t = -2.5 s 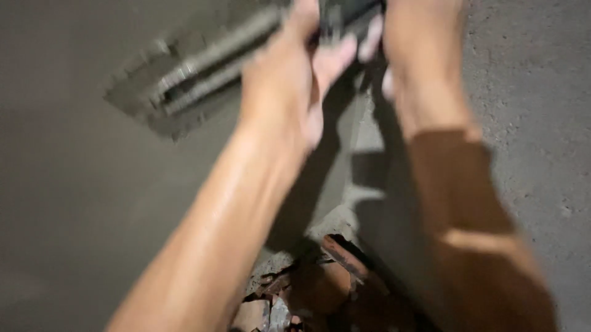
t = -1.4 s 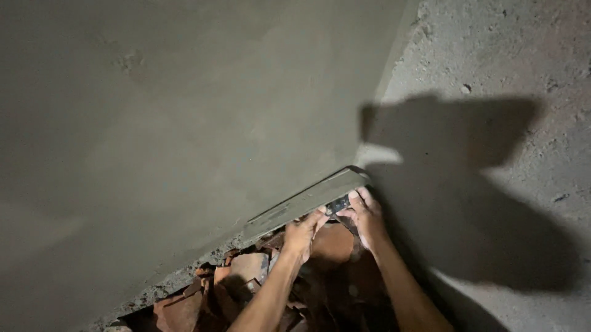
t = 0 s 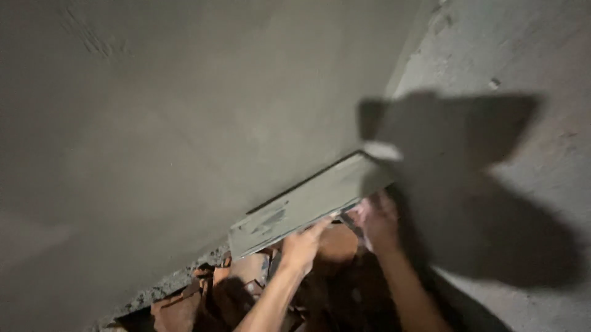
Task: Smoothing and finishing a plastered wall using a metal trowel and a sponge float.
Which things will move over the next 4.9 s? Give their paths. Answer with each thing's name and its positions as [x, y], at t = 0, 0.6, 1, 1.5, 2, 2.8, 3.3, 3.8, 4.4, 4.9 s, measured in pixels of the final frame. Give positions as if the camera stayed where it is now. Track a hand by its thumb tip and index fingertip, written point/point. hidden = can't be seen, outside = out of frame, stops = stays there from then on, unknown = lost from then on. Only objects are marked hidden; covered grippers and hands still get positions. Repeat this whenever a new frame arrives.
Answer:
metal plastering trowel: [307, 203] [303, 199] [248, 116] [305, 200] [293, 169] [314, 199] [319, 189] [335, 107] [296, 247] [247, 272]
left hand: [328, 215]/[320, 201] [314, 201]/[314, 199] [287, 138]/[300, 139] [325, 207]/[320, 199] [324, 166]/[321, 184] [333, 210]/[321, 197] [338, 193]/[335, 188] [389, 113]/[384, 151] [313, 265]/[303, 248] [264, 286]/[262, 278]
right hand: [371, 193]/[370, 193] [352, 184]/[343, 183] [379, 89]/[364, 100] [360, 187]/[352, 182] [368, 141]/[355, 142] [369, 188]/[362, 177] [372, 173]/[361, 173] [466, 83]/[447, 87] [359, 234]/[353, 229] [306, 264]/[297, 250]

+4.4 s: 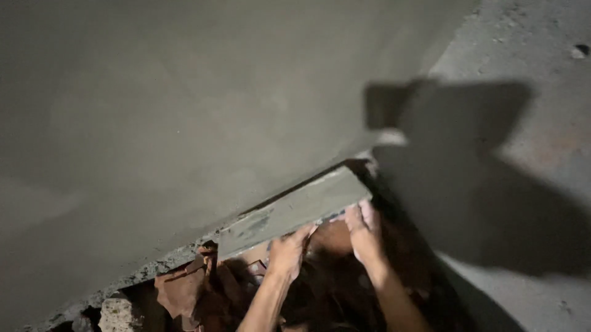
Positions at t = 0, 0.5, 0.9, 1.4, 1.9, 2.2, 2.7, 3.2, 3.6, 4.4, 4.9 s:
metal plastering trowel: [295, 210] [251, 227] [190, 253] [148, 201] [257, 209] [219, 229] [135, 256] [271, 188] [311, 191] [132, 246] [288, 146]
left hand: [310, 226]/[301, 212] [264, 241]/[262, 235] [205, 256]/[210, 255] [163, 230]/[178, 231] [266, 242]/[257, 219] [174, 320]/[179, 309] [4, 330]/[25, 311] [20, 329]/[40, 309] outside/[7, 318] outside outside
right hand: [353, 204]/[349, 200] [304, 222]/[296, 211] [246, 239]/[242, 231] [270, 201]/[270, 184] [257, 264]/[271, 245] [215, 278]/[217, 259] [147, 291]/[150, 276] [258, 232]/[257, 224] [302, 208]/[311, 207] [136, 284]/[141, 269] [269, 213]/[274, 209]

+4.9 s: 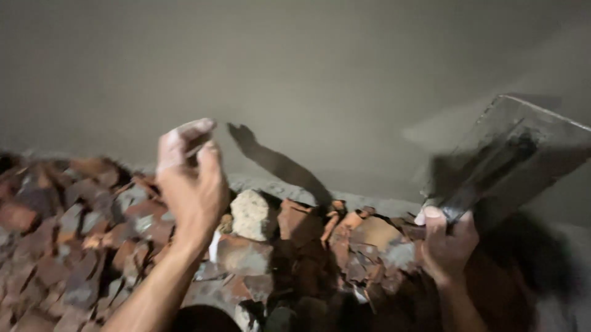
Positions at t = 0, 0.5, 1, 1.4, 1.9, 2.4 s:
metal plastering trowel: [499, 164] [518, 197] [460, 204] [404, 148] [526, 173] [550, 174]
left hand: [206, 147]/[207, 128] [211, 156]/[221, 143] [336, 200]/[347, 171] [303, 211]/[299, 214] [254, 208]/[256, 212] [221, 179]/[221, 164]
right hand: [435, 213]/[438, 213] [492, 218]/[485, 215] [416, 236]/[411, 236] [384, 179]/[380, 182] [476, 200]/[480, 206] [521, 204]/[500, 210]

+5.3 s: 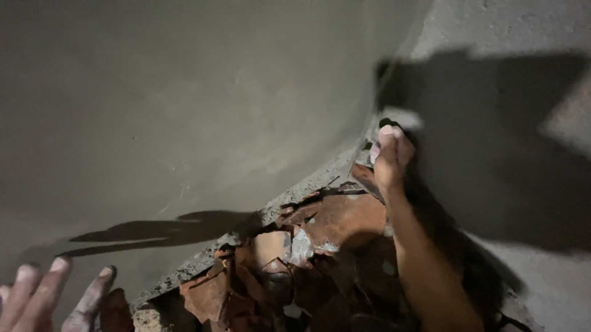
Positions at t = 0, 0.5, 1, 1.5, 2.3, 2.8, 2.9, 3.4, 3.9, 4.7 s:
metal plastering trowel: [374, 124] [236, 207] [394, 114] [314, 144] [352, 61] [336, 117] [346, 100] [245, 102] [158, 275] [170, 232]
left hand: [88, 288]/[84, 272] [82, 273]/[78, 248] [89, 276]/[82, 255] [56, 246]/[54, 216] [144, 263]/[122, 229] [24, 271]/[20, 242] [69, 268]/[61, 242] [63, 273]/[35, 249] [57, 303]/[11, 288] outside
right hand: [389, 132]/[383, 140] [276, 206]/[275, 210] [398, 131]/[390, 136] [331, 157]/[325, 158] [335, 127]/[342, 134] [327, 154]/[328, 165] [352, 125]/[347, 141] [269, 148]/[276, 159] [172, 279]/[187, 264] [189, 225]/[206, 224]

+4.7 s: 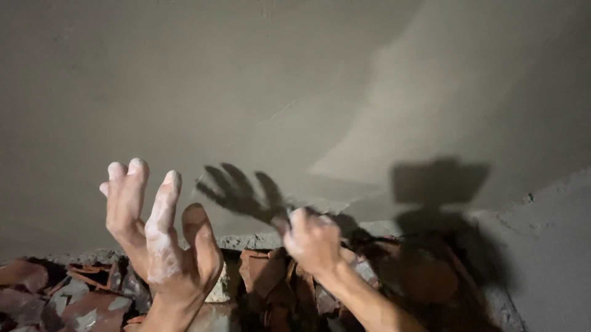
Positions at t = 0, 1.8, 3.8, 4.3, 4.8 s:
metal plastering trowel: [268, 214] [504, 186] outside [490, 56] outside
left hand: [191, 207]/[174, 176] [258, 182]/[260, 164] unknown
right hand: [286, 217]/[298, 223] [487, 207]/[484, 205] outside outside outside

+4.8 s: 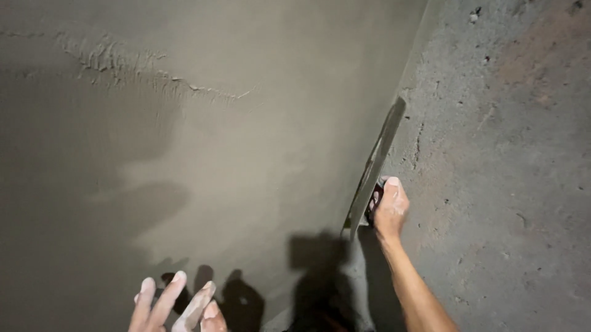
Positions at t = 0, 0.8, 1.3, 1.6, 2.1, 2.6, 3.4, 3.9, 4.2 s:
metal plastering trowel: [374, 169] [226, 282] [288, 138] [266, 264] [310, 142] [176, 262] [222, 47] [274, 94] [295, 112]
right hand: [393, 180]/[378, 185] [284, 276]/[291, 269] [331, 152]/[358, 155] [286, 265]/[309, 255] [323, 150]/[318, 166] [183, 287]/[212, 274] [251, 91]/[284, 103] unknown

